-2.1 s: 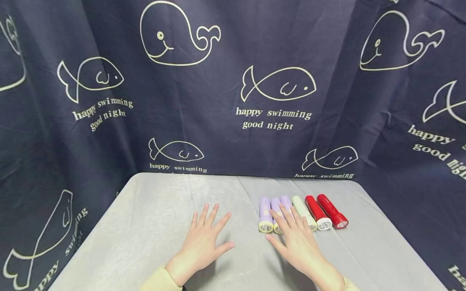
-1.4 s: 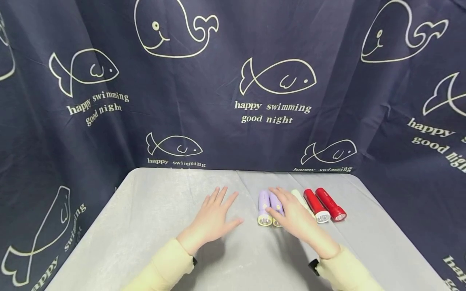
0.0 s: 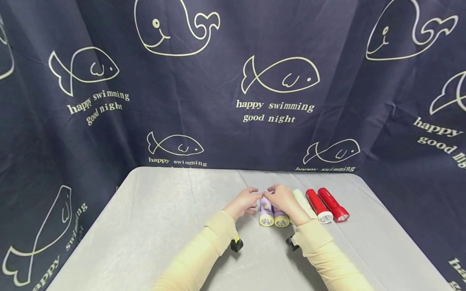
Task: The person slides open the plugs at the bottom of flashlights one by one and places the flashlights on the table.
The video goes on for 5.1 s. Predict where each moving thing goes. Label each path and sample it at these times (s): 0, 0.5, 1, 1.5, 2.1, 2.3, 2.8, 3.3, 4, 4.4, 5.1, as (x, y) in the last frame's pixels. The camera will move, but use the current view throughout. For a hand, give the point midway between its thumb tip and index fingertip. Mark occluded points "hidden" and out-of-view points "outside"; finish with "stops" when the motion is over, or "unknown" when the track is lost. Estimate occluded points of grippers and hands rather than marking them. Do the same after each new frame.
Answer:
purple flashlight: (266, 209) (266, 209) (265, 209) (262, 203) (258, 198) (256, 197) (252, 195) (251, 196) (249, 195) (250, 197) (251, 199)
left hand: (265, 193) (269, 199) (268, 201) (265, 195) (261, 189) (259, 188) (257, 185) (256, 188) (253, 185) (252, 188) (254, 190)
right hand: (271, 192) (271, 193) (270, 195) (270, 189) (268, 184) (267, 183) (265, 184) (265, 187) (261, 185) (259, 189) (260, 190)

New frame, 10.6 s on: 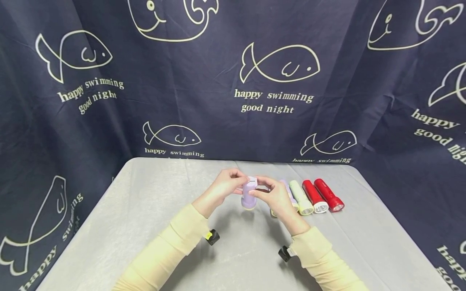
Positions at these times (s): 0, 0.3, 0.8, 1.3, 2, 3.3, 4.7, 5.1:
purple flashlight: (250, 193) (249, 194) (249, 194) (248, 195) (247, 196) (248, 191) (245, 190) (241, 184)
left hand: (252, 181) (252, 181) (253, 182) (252, 182) (251, 183) (250, 178) (246, 182) (240, 175)

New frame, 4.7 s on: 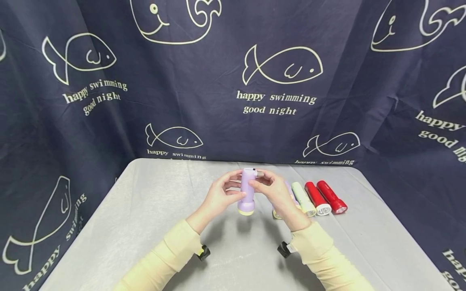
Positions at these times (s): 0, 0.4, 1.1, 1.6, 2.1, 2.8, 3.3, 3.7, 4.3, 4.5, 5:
purple flashlight: (248, 192) (243, 185) (234, 180) (230, 179) (223, 176) (208, 178) (199, 183) (192, 188) (189, 194) (188, 194) (186, 197)
left hand: (249, 183) (243, 177) (235, 172) (230, 171) (221, 169) (205, 170) (196, 175) (189, 180) (187, 185) stops
right hand: (254, 179) (250, 182) (245, 189) (239, 189) (230, 184) (214, 184) (204, 189) (197, 193) (193, 198) (192, 200) (189, 202)

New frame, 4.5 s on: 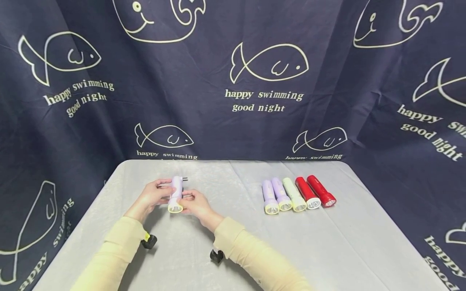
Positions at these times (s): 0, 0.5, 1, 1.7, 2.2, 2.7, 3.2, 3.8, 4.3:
left hand: (177, 185) (176, 188) (176, 189) (176, 189) (176, 185) (183, 179) (194, 176) (213, 178) (229, 184)
right hand: (183, 199) (181, 202) (180, 203) (182, 203) (187, 195) (197, 190) (215, 183) (238, 178) (252, 181)

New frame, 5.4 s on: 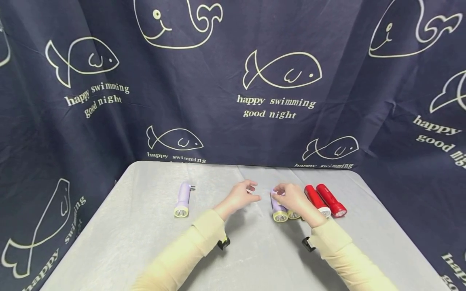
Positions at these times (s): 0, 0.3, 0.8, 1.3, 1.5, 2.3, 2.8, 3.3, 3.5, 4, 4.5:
purple flashlight: (278, 205) (278, 205) (278, 205) (277, 204) (277, 204) (275, 204) (274, 204) (273, 204) (271, 202) (270, 198) (270, 197)
left hand: (264, 192) (269, 193) (275, 196) (279, 199) (279, 200) (280, 201) (280, 202) (279, 201) (277, 200) (275, 196) (275, 194)

